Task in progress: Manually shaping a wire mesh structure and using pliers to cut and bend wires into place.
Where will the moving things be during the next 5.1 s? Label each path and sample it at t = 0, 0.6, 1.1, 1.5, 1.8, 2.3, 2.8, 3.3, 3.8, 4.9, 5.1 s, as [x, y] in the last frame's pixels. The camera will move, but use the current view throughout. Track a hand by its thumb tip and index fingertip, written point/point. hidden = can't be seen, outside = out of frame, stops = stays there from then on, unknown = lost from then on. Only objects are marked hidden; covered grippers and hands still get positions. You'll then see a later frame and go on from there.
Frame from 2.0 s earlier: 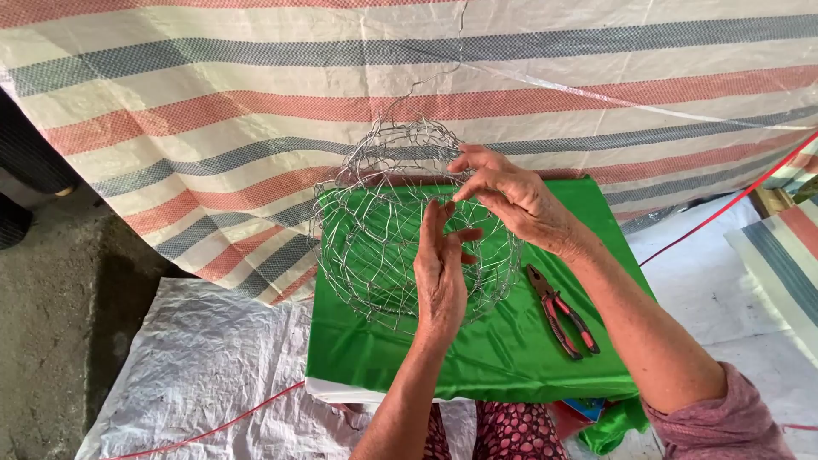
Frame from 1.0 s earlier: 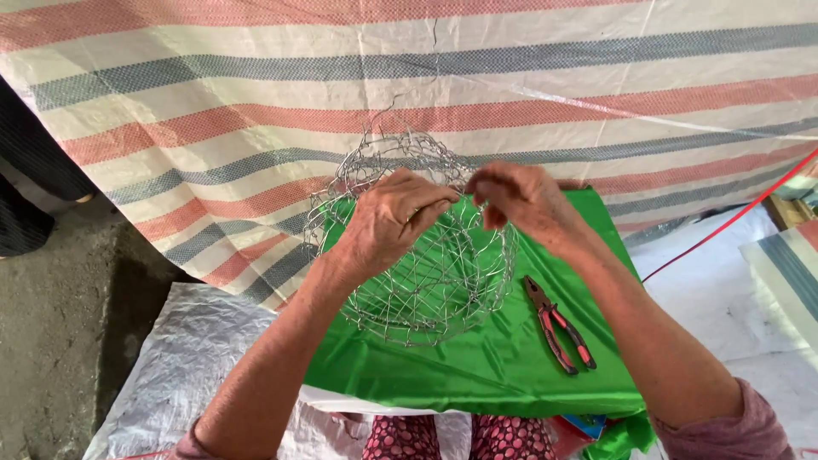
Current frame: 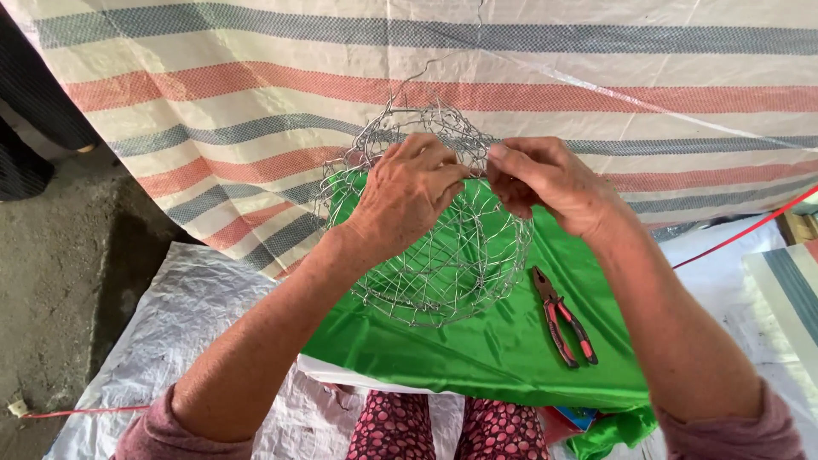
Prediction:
silver wire mesh basket: [424, 217] [420, 212] [420, 212] [419, 216] [416, 216] [413, 217] [406, 219] [411, 221] [409, 222] [416, 213] [416, 212]
left hand: [457, 180]/[462, 178] [441, 177]/[450, 178] [460, 192]/[455, 191] [465, 198]/[453, 194] [460, 200]/[451, 194] [454, 196]/[447, 193] [449, 196]/[442, 191] [453, 197]/[447, 192] [453, 198]/[444, 193] [453, 213]/[453, 186] [447, 226]/[431, 195]
right hand: [495, 147]/[492, 178] [466, 197]/[475, 212] [474, 217]/[470, 225] [472, 220]/[463, 215] [464, 219]/[468, 217] [457, 210]/[458, 212] [451, 205]/[453, 209] [467, 216]/[466, 209] [468, 223]/[470, 208] [474, 195]/[475, 203] [466, 197]/[473, 202]

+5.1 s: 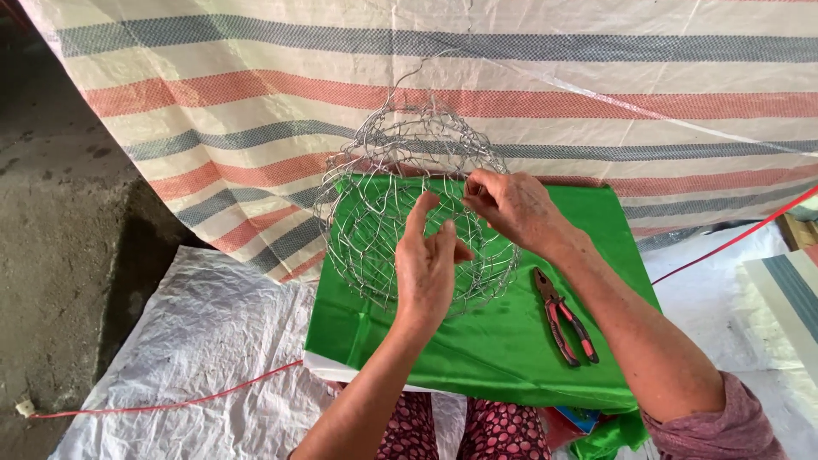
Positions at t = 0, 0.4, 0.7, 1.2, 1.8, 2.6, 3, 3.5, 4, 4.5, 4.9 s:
left hand: [450, 226]/[434, 195] [458, 202]/[443, 185] [451, 208]/[451, 188] [443, 209]/[438, 189] [443, 231]/[435, 203] [458, 237]/[449, 197] [466, 214]/[459, 193] [461, 213]/[462, 187] [454, 213]/[450, 188] [451, 215]/[451, 187] [451, 220]/[449, 192]
right hand: [468, 198]/[475, 203] [478, 205]/[468, 187] [463, 185]/[455, 176] [460, 191]/[468, 187] [463, 209]/[466, 206] [472, 196]/[462, 163] [471, 201]/[452, 181] [468, 194]/[464, 185] [461, 206]/[455, 192] [455, 202]/[463, 208] [463, 202]/[448, 192]

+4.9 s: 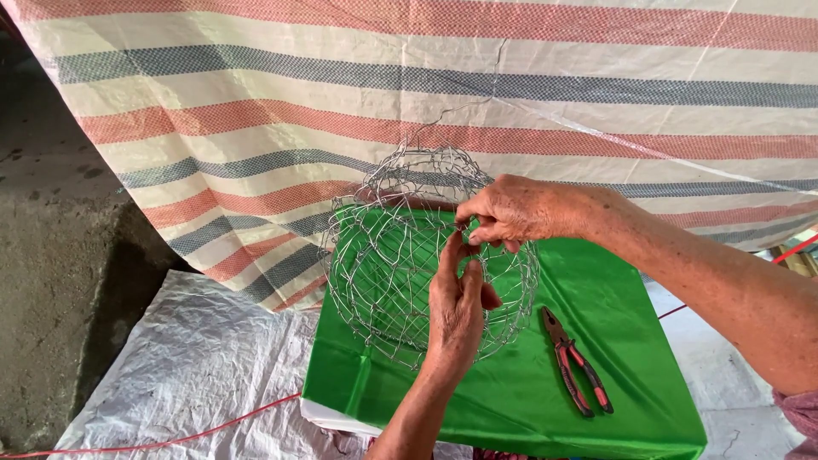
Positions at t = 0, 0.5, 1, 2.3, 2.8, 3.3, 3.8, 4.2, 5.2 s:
silver wire mesh basket: [431, 257] [432, 257] [435, 257] [438, 257] [425, 231] [419, 218] [410, 221] [446, 227] [442, 268]
left hand: [470, 262]/[466, 231] [481, 263]/[456, 230] [475, 255]/[460, 228] [470, 255]/[462, 230] [434, 207]/[455, 207] [405, 200]/[419, 182] [430, 201]/[433, 174] [460, 211]/[472, 192] [447, 239]/[458, 248]
right hand: [479, 241]/[462, 229] [476, 241]/[455, 228] [477, 238]/[453, 224] [492, 230]/[493, 230] [511, 196]/[510, 194] [515, 180]/[509, 173] [538, 195]/[524, 189] [557, 245]/[553, 234] [478, 265]/[471, 233]

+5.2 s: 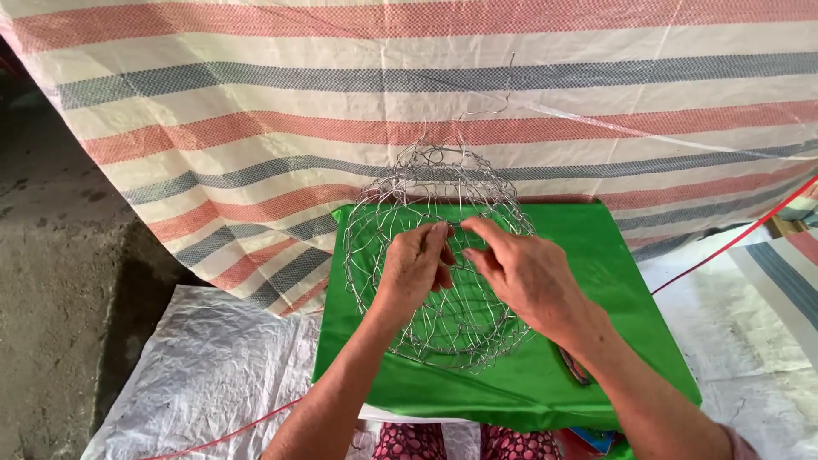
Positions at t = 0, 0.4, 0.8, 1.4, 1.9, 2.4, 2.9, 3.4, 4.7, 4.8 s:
silver wire mesh basket: [438, 257] [446, 254] [444, 251] [447, 253] [455, 256] [457, 250] [459, 249] [459, 252] stops
left hand: [441, 228]/[453, 236] [453, 232]/[459, 236] [454, 235]/[455, 241] [453, 235]/[456, 238] [443, 245]/[441, 229] [446, 235]/[442, 211] [445, 236]/[441, 219] [450, 235]/[440, 222] [441, 250]/[436, 226] [433, 257]/[422, 227]
right hand: [472, 251]/[463, 221] [462, 245]/[459, 213] [469, 229]/[464, 212] [468, 306]/[463, 265] [502, 291]/[496, 265] [578, 334]/[587, 323] [504, 285]/[495, 266] [465, 274]/[455, 258] [475, 277]/[467, 247] [481, 266]/[472, 232]

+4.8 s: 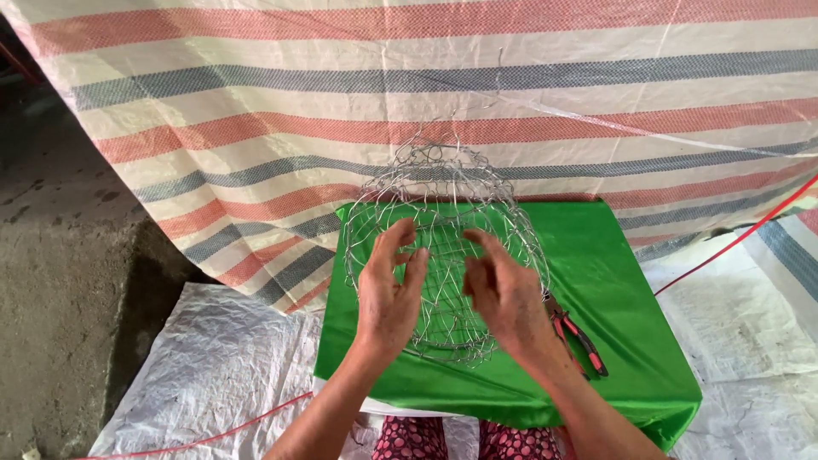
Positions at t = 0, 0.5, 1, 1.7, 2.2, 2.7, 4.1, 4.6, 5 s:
silver wire mesh basket: [445, 253] [434, 253] [439, 252] [436, 249] [432, 247] stops
left hand: [424, 253]/[413, 223] [419, 234]/[410, 208] [434, 215]/[449, 214] [421, 223]/[425, 206] [427, 226]/[433, 207] [433, 229]/[438, 210] [423, 195]/[450, 224] [435, 202]/[454, 222] [431, 200]/[455, 219]
right hand: [471, 262]/[463, 228] [479, 224]/[453, 209] [468, 199]/[465, 201] [478, 240]/[471, 243] [449, 178]/[445, 170] [442, 188]/[445, 186] [443, 180]/[436, 186] [442, 185]/[436, 185] [435, 183]/[428, 191]

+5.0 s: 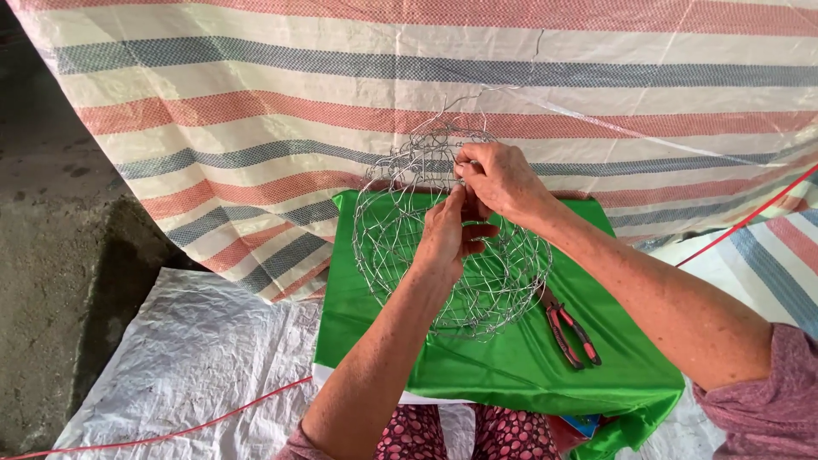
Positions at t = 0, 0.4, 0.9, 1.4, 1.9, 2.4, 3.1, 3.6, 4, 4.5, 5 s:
left hand: [457, 187]/[480, 205] [458, 185]/[477, 199] [459, 199]/[475, 202] [454, 225]/[448, 205] [456, 211]/[452, 198] [465, 194]/[457, 199] [461, 192]/[456, 190] [463, 190]/[452, 191] [464, 192]/[455, 196] [465, 193]/[453, 193] [434, 236]/[428, 218]
right hand: [465, 169]/[456, 177] [464, 168]/[458, 175] [469, 172]/[458, 175] [460, 177]/[450, 176] [463, 177]/[458, 180] [463, 175]/[457, 178] [460, 173]/[458, 177] [456, 166]/[461, 175] [458, 158]/[464, 173] [457, 161]/[459, 179] [581, 321]/[594, 304]

